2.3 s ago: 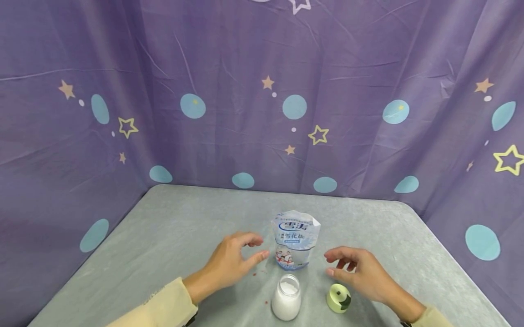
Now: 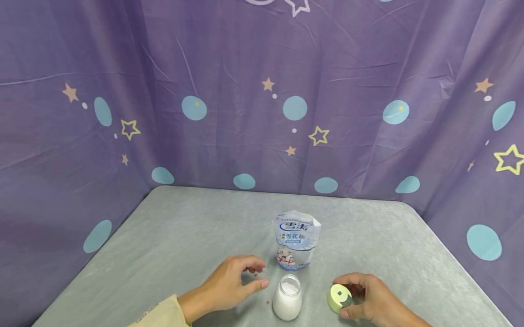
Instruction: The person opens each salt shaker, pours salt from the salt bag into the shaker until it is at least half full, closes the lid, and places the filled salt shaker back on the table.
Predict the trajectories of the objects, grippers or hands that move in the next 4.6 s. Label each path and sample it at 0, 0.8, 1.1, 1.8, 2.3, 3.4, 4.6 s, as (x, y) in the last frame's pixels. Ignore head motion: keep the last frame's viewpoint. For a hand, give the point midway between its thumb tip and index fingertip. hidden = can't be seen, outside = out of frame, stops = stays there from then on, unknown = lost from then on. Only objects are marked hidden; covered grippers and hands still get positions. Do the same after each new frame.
light green shaker lid: (340, 298) (338, 292) (336, 289) (332, 288) (330, 289) (324, 284) (313, 278)
left hand: (262, 275) (266, 285) (268, 288) (277, 294) (283, 299) (287, 301) (287, 301)
right hand: (331, 301) (331, 293) (330, 290) (325, 289) (324, 289) (316, 284) (305, 279)

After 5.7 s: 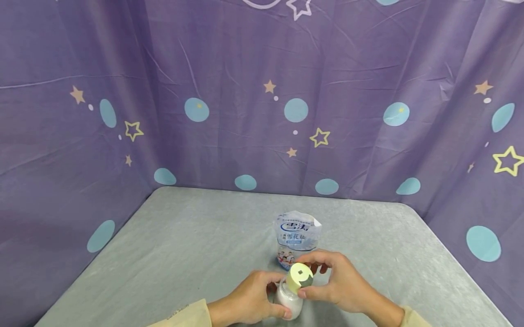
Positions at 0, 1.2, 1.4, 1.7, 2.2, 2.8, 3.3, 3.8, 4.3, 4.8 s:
light green shaker lid: (300, 278) (293, 280) (292, 281) (294, 281) (301, 281) (307, 282) (309, 283) stops
right hand: (290, 279) (283, 282) (282, 284) (284, 285) (292, 283) (299, 284) (300, 284) (301, 286) (305, 289) (302, 282)

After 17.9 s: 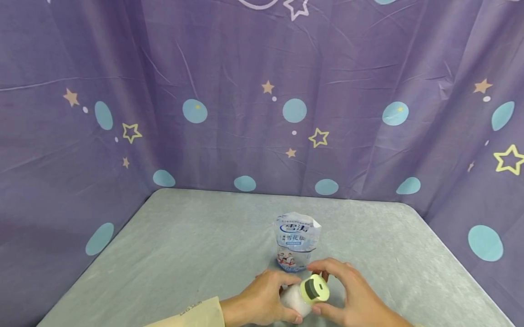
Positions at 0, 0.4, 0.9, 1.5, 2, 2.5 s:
light green shaker lid: (314, 289) (314, 289) (314, 289) (312, 289) (305, 286) (297, 284)
left hand: (300, 306) (300, 305) (300, 306) (299, 305) (296, 306) (289, 308)

